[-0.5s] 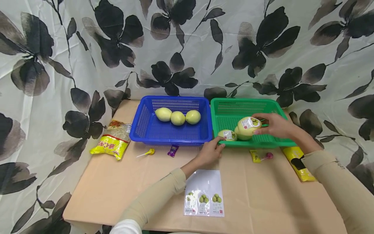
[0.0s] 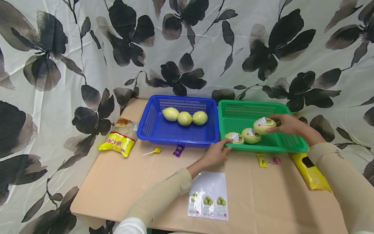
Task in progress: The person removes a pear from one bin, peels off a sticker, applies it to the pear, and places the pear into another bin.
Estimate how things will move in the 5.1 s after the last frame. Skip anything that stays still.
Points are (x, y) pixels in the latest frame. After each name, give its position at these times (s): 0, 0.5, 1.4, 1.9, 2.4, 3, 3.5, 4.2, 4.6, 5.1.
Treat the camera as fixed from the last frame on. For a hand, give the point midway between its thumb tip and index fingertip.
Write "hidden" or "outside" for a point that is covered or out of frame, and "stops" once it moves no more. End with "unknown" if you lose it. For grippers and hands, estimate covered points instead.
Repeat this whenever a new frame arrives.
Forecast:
pale yellow pear: (264, 126) (267, 130) (265, 137) (267, 140) stops
white sticker with pear picture: (265, 122) (266, 126) (265, 133) (269, 138) (272, 134) stops
left hand: (232, 146) (232, 147) (231, 147) (232, 147) (222, 143) (165, 140) (156, 140) stops
right hand: (268, 125) (271, 129) (269, 137) (276, 141) (270, 128) (232, 120) (197, 118) (193, 118) (196, 117) (197, 113)

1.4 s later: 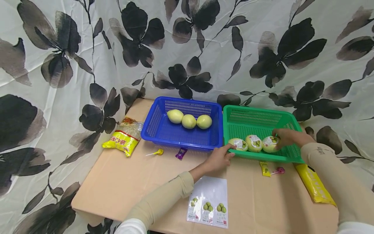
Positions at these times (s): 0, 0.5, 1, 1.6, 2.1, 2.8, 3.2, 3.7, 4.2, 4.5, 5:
white sticker with pear picture: (270, 140) (275, 145) (278, 142) stops
left hand: (236, 153) (236, 152) (227, 148) (169, 141) (160, 141) stops
right hand: (275, 144) (281, 148) (276, 135) (237, 125) (202, 121) (198, 121) (200, 121) (202, 116) (204, 118) stops

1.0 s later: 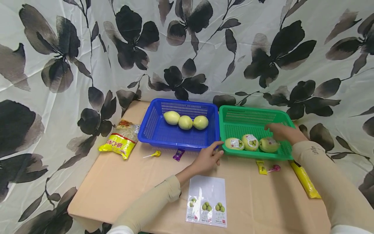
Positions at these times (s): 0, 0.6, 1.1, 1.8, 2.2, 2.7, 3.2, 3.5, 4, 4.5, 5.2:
left hand: (223, 148) (166, 143) (157, 143) stops
right hand: (271, 134) (233, 125) (199, 122) (194, 122) (197, 121) (198, 117) (200, 119) (200, 120) (198, 121) stops

